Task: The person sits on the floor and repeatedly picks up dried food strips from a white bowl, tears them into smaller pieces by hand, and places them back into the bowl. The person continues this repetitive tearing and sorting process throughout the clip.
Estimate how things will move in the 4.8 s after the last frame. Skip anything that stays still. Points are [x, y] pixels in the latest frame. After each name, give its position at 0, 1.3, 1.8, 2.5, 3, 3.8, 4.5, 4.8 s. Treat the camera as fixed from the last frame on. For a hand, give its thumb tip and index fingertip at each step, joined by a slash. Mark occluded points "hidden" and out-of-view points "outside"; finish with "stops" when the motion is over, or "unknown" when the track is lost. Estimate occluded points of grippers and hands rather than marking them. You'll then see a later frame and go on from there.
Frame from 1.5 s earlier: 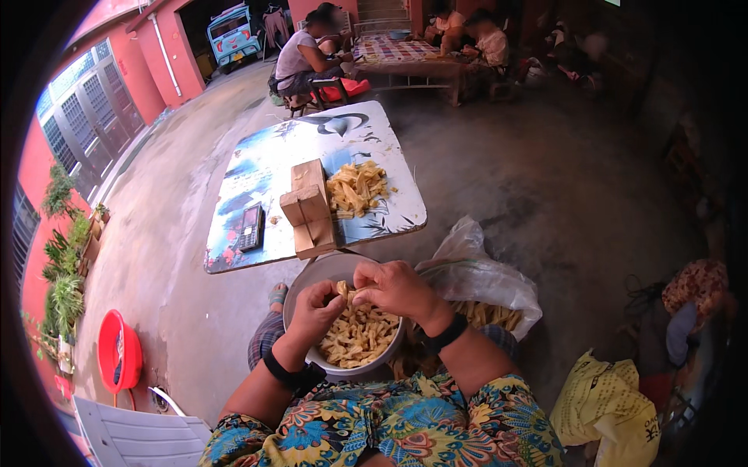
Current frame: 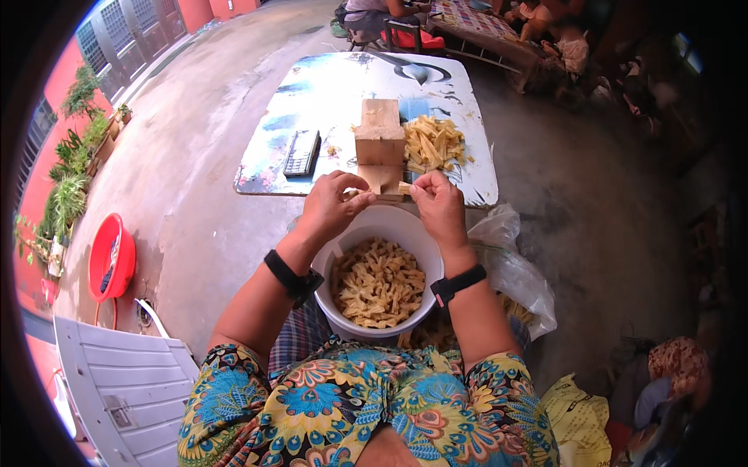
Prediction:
long yellow dried tofu strip: [403, 188] [414, 221] [401, 243] [391, 234] [406, 266] [416, 246] [392, 171] [401, 209]
left hand: [364, 182]/[358, 170] [419, 226]/[431, 214] [398, 249]/[401, 246] [396, 244]/[403, 229] [403, 274]/[396, 283] [411, 250]/[412, 242] [367, 172]/[362, 170] [393, 211]/[396, 182]
right hand: [413, 184]/[418, 189] [426, 221]/[424, 220] [413, 253]/[421, 244] [402, 249]/[401, 244] [409, 268]/[418, 264] [422, 251]/[431, 245] [400, 172]/[404, 174] [408, 208]/[414, 209]

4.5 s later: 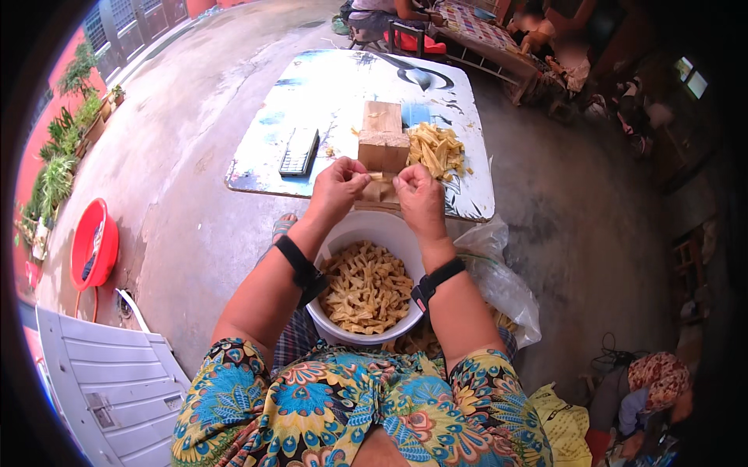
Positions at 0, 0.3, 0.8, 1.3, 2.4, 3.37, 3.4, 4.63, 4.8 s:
long yellow dried tofu strip: [393, 177] [402, 218] [430, 220] [412, 229] [397, 256] [446, 269] [447, 268] [385, 225] [384, 181]
left hand: [368, 176]/[363, 174] [395, 219]/[401, 191] [382, 234]/[415, 214] [406, 225]/[419, 212] [396, 262]/[388, 260] [411, 281]/[415, 286] [409, 282]/[414, 286] [371, 219]/[366, 216] [368, 180]/[365, 177]
right hand: [401, 179]/[405, 182] [409, 217]/[414, 219] [448, 250]/[449, 238] [423, 254]/[422, 248] [404, 261]/[412, 265] [451, 246]/[458, 244] [463, 238]/[469, 238] [405, 222]/[410, 221] [402, 178]/[405, 181]

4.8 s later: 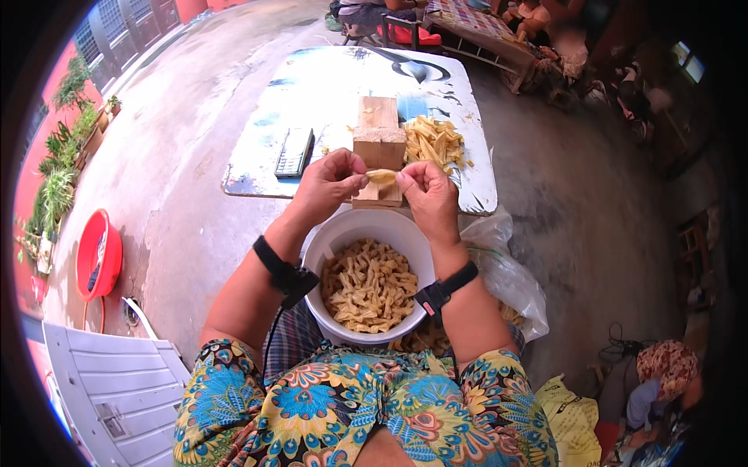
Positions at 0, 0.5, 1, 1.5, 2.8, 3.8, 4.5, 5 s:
long yellow dried tofu strip: [382, 177] [457, 210] [419, 222] [413, 187] [448, 175] hidden [449, 224] [423, 251]
short knotted yellow tofu piece: hidden [356, 204] [369, 204] [352, 189] [367, 251] hidden hidden hidden
left hand: [365, 177]/[362, 174] [347, 193]/[356, 179] [364, 209]/[362, 186] [366, 192]/[363, 187] [374, 269]/[372, 264] [414, 268]/[411, 236] [410, 258]/[453, 203] [409, 243]/[426, 232]
right hand: [400, 174]/[404, 177] [429, 216]/[436, 214] [392, 226]/[398, 218] [389, 193]/[392, 193] [435, 178]/[430, 168] [394, 265]/[397, 259] [479, 284]/[481, 276] [433, 274]/[429, 269]

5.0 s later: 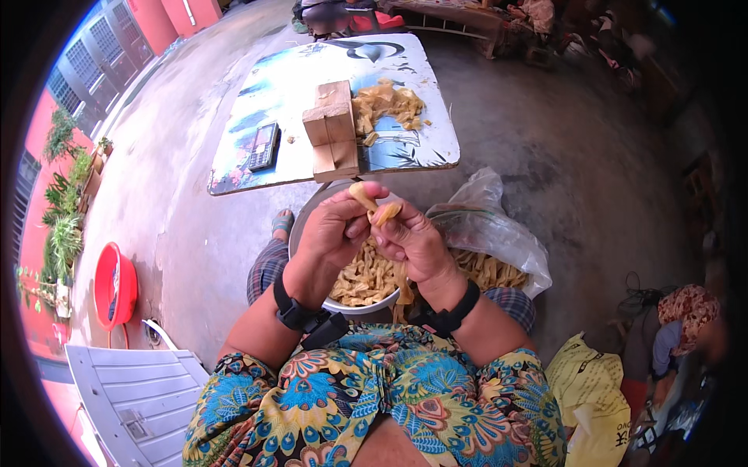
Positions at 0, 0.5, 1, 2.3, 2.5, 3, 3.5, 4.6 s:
long yellow dried tofu strip: [374, 205] [373, 216] [398, 223] [360, 155] [361, 160] [368, 179] [357, 188] [378, 214]
left hand: [362, 202]/[376, 188] [374, 224]/[381, 212] [366, 238]/[363, 253] [327, 167]/[322, 162] [359, 193]/[363, 164] [337, 205]/[361, 165] [349, 193]/[364, 169] [344, 233]/[350, 231]
right hand: [385, 224]/[381, 221] [385, 227]/[390, 220] [424, 212]/[425, 212] [367, 152]/[371, 154] [356, 179]/[358, 179] [389, 217]/[383, 189] [371, 210]/[366, 209] [402, 197]/[406, 198]

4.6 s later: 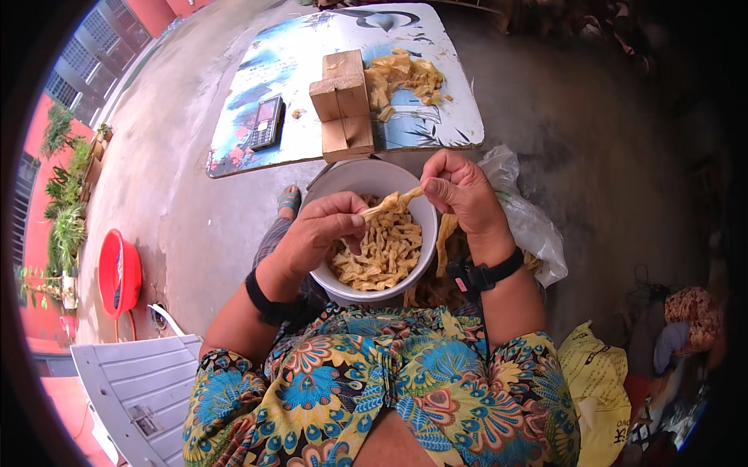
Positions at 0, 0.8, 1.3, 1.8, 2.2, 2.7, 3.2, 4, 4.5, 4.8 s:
long yellow dried tofu strip: [399, 201] [353, 149] [366, 153] [424, 169] [397, 160] [385, 165] [376, 177] [406, 218] [373, 216] [371, 224]
left hand: [360, 222]/[366, 219] [330, 149]/[324, 146] [365, 172]/[368, 131] [359, 208]/[400, 191] [374, 194]/[408, 145] [387, 161]/[399, 145] [371, 190]/[376, 179] [370, 231]/[377, 239] [378, 229]/[382, 204] [386, 240]/[380, 227]
right hand: [426, 183]/[430, 184] [374, 145]/[380, 145] [373, 154]/[381, 159] [474, 139]/[461, 134] [395, 200]/[387, 189] [408, 161]/[404, 164] [384, 196]/[392, 189] [434, 206]/[441, 201] [393, 218]/[397, 206] [396, 234]/[400, 227]

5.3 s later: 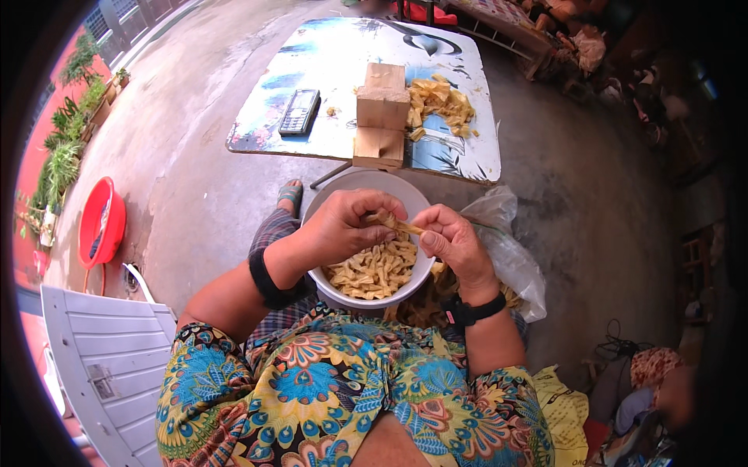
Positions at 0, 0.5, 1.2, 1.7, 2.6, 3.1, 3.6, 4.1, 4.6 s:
long yellow dried tofu strip: [399, 224] [405, 232] [387, 242] [378, 133] [436, 202] [420, 192] [418, 199] [411, 211] [421, 214]
left hand: [394, 235]/[401, 218] [393, 233]/[387, 225] [377, 234]/[371, 252] [335, 130]/[337, 147] [390, 214]/[416, 214] [406, 209]/[429, 182] [419, 206]/[435, 199] [409, 218]/[407, 212] [386, 218]/[389, 234]
right hand: [422, 233]/[420, 234] [410, 250]/[408, 226] [395, 253]/[396, 248] [406, 133]/[408, 134] [454, 198]/[459, 189] [417, 219]/[412, 209] [428, 202]/[431, 197] [429, 221]/[438, 213] [453, 215]/[458, 211]

